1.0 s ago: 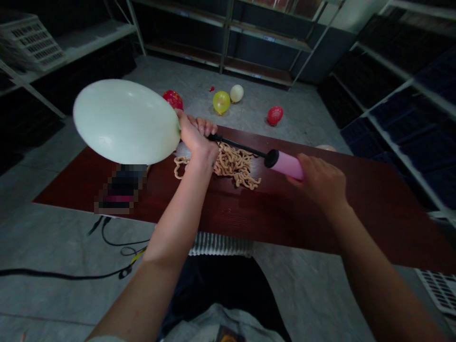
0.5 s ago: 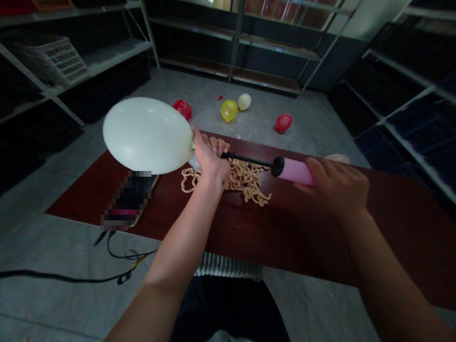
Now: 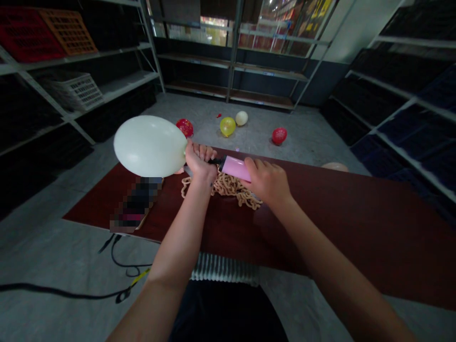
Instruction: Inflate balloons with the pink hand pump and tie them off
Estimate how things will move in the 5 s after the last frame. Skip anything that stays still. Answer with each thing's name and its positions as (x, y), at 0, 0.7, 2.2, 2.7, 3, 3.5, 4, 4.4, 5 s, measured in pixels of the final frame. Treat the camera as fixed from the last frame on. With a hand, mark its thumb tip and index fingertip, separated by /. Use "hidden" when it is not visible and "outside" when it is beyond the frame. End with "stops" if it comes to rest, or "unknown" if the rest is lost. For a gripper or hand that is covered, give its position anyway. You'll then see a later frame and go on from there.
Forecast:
white balloon: (150, 146) (159, 137) (134, 143) (161, 139) (160, 122) (132, 135) (139, 144) (172, 128) (140, 133)
pink hand pump: (229, 165) (283, 188) (269, 167) (258, 169) (244, 170) (257, 166) (267, 168) (247, 173) (251, 170)
left hand: (185, 132)/(197, 156) (203, 136)/(211, 158) (174, 133)/(188, 152) (193, 138)/(206, 157) (196, 141)/(212, 160) (178, 136)/(193, 152) (176, 135)/(187, 152) (205, 137)/(211, 161) (198, 139)/(209, 160)
right hand: (245, 177)/(247, 164) (293, 197)/(301, 186) (281, 170)/(284, 162) (269, 173)/(269, 162) (256, 175)/(255, 166) (273, 170)/(272, 161) (279, 170)/(279, 163) (257, 178)/(258, 171) (262, 175)/(263, 166)

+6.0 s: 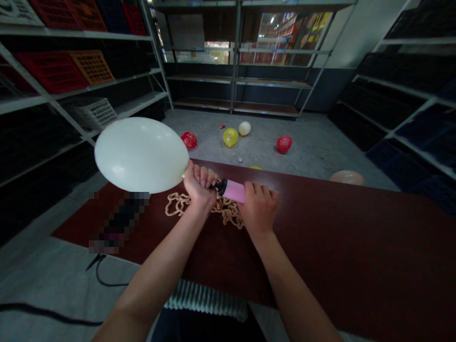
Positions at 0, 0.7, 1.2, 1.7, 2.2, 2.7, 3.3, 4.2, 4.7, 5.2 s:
white balloon: (142, 155) (125, 167) (107, 157) (137, 150) (119, 155) (114, 161) (141, 152) (117, 156) (121, 166) (144, 157)
pink hand pump: (229, 189) (245, 187) (261, 188) (231, 190) (231, 186) (258, 187) (227, 189) (244, 186) (257, 187) (228, 191)
left hand: (193, 159)/(196, 181) (172, 154)/(184, 175) (158, 154)/(180, 171) (181, 158)/(195, 180) (170, 158)/(190, 171) (159, 151)/(181, 167) (171, 159)/(191, 174) (162, 156)/(182, 170) (163, 158)/(181, 168) (181, 155)/(195, 173)
right hand: (244, 195)/(245, 189) (262, 190)/(262, 181) (272, 191)/(277, 180) (241, 196)/(247, 191) (245, 191)/(248, 184) (274, 190)/(276, 180) (241, 197)/(246, 190) (260, 191)/(261, 181) (270, 189)/(275, 182) (239, 196)/(243, 189)

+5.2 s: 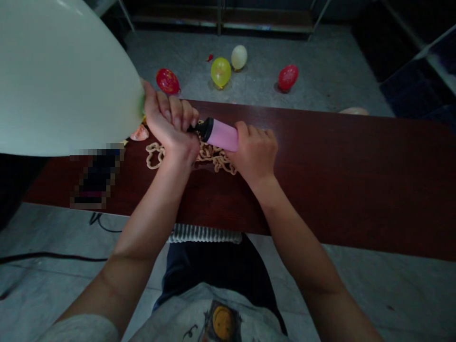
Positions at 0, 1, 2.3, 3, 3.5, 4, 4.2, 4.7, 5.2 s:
white balloon: (63, 78) (19, 91) (26, 83) outside outside hidden hidden hidden outside
pink hand pump: (217, 133) (254, 124) (225, 130) (243, 123) (269, 120) (257, 119) (251, 121) (246, 121) (239, 123)
left hand: (133, 76)/(168, 110) (114, 66)/(148, 100) (134, 73)/(169, 115) outside/(167, 41) (306, 3)/(292, 38) outside outside outside (197, 48)/(204, 74)
right hand: (231, 139)/(236, 130) (272, 130)/(278, 117) (240, 138)/(245, 128) (249, 137)/(254, 131) (255, 125)/(260, 126) (244, 130)/(250, 126) (239, 133)/(247, 127) (240, 135)/(251, 132) (239, 137)/(253, 132)

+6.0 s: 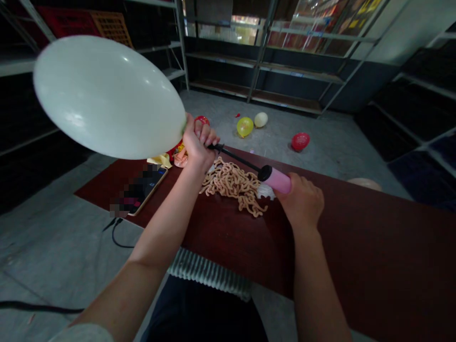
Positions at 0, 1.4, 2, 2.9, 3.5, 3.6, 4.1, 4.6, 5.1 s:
white balloon: (109, 98) (150, 109) (162, 130) (152, 127) (114, 121) (114, 112) (156, 98) (145, 120) (125, 127)
pink hand pump: (272, 177) (258, 174) (268, 175) (244, 175) (269, 178) (269, 179) (250, 178) (249, 175) (267, 176)
left hand: (184, 102)/(202, 129) (196, 124)/(200, 143) (178, 120)/(184, 138) (210, 131)/(211, 154) (188, 115)/(190, 140) (190, 118)/(192, 141) (215, 131)/(223, 158) (202, 130)/(207, 149) (173, 120)/(179, 139)
right hand: (280, 185)/(287, 179) (270, 182)/(275, 174) (280, 180)/(285, 174) (253, 185)/(260, 179) (279, 188)/(283, 179) (279, 188)/(284, 180) (254, 188)/(262, 181) (258, 183)/(264, 178) (279, 181)/(285, 175)

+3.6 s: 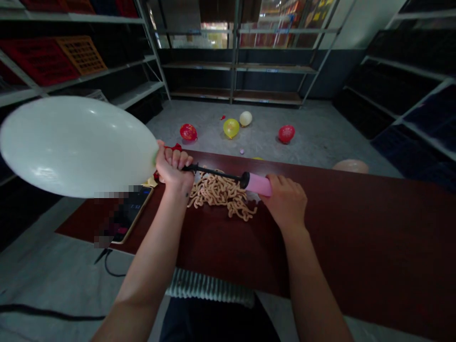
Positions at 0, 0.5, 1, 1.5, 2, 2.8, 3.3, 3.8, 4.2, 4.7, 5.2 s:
white balloon: (78, 146) (119, 126) (115, 148) (94, 158) (131, 152) (106, 137) (93, 147) (104, 148) (114, 149) (121, 139) (94, 155)
pink hand pump: (252, 182) (233, 184) (232, 181) (248, 179) (234, 181) (233, 179) (249, 180) (231, 179) (229, 180) (229, 180) (244, 183)
left hand: (163, 136)/(169, 158) (189, 146)/(201, 171) (179, 145)/(185, 164) (146, 141)/(154, 159) (170, 143)/(176, 163) (179, 144)/(184, 161) (150, 141)/(158, 157) unknown
right hand: (264, 188)/(268, 180) (241, 192)/(247, 184) (244, 187)/(249, 181) (263, 182)/(268, 175) (245, 187)/(252, 179) (249, 185)/(252, 178) (264, 184)/(268, 175) (243, 189)/(250, 181) (240, 189)/(246, 182) (241, 188)/(246, 181) (260, 190)/(263, 181)

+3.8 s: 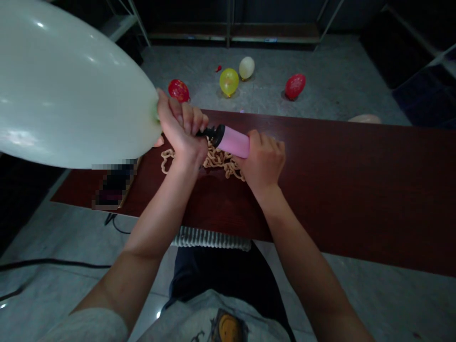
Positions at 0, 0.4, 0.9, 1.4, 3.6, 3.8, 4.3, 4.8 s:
white balloon: (44, 95) (58, 96) (68, 83) (40, 109) hidden hidden hidden hidden
pink hand pump: (227, 139) (224, 139) (225, 140) (242, 141) (262, 141) (255, 134) (247, 137) (255, 135)
right hand: (241, 149)/(249, 139) (237, 149)/(244, 141) (239, 148)/(245, 141) (260, 149)/(263, 139) (245, 141)/(252, 136) (239, 144)/(247, 137) (232, 151)/(242, 143) (235, 146)/(244, 138)

